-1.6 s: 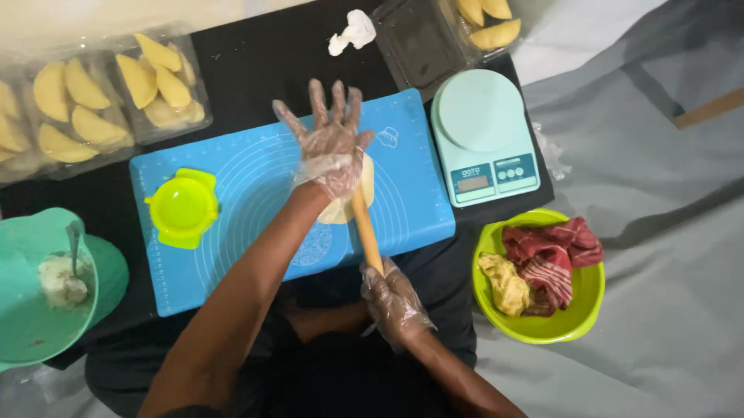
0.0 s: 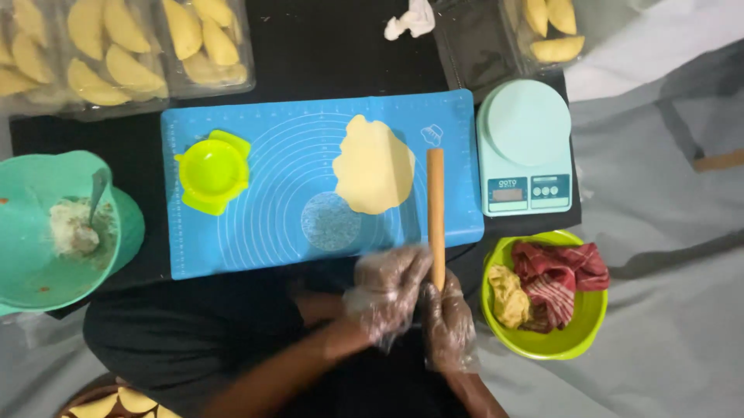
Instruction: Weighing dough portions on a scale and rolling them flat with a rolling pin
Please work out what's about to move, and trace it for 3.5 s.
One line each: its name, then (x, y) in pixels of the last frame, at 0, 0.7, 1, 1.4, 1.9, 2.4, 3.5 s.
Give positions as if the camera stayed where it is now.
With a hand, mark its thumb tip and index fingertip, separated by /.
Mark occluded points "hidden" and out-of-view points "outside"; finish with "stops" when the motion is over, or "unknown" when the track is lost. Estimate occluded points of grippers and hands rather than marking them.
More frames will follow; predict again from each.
wooden rolling pin: (436, 218) (394, 217) (376, 213) (342, 212) (369, 198) (333, 186) (286, 199)
left hand: (427, 257)/(431, 258) (388, 258)/(398, 267) (366, 252)/(384, 262) (332, 270)/(342, 264) (367, 258)/(347, 244) (325, 255)/(314, 282) (246, 229)/(228, 237)
right hand: (429, 284)/(432, 267) (392, 178)/(400, 145) (386, 164)/(353, 131) (279, 184)/(299, 112) (349, 152)/(352, 96) (272, 138)/(290, 62) (380, 126)/(388, 115)

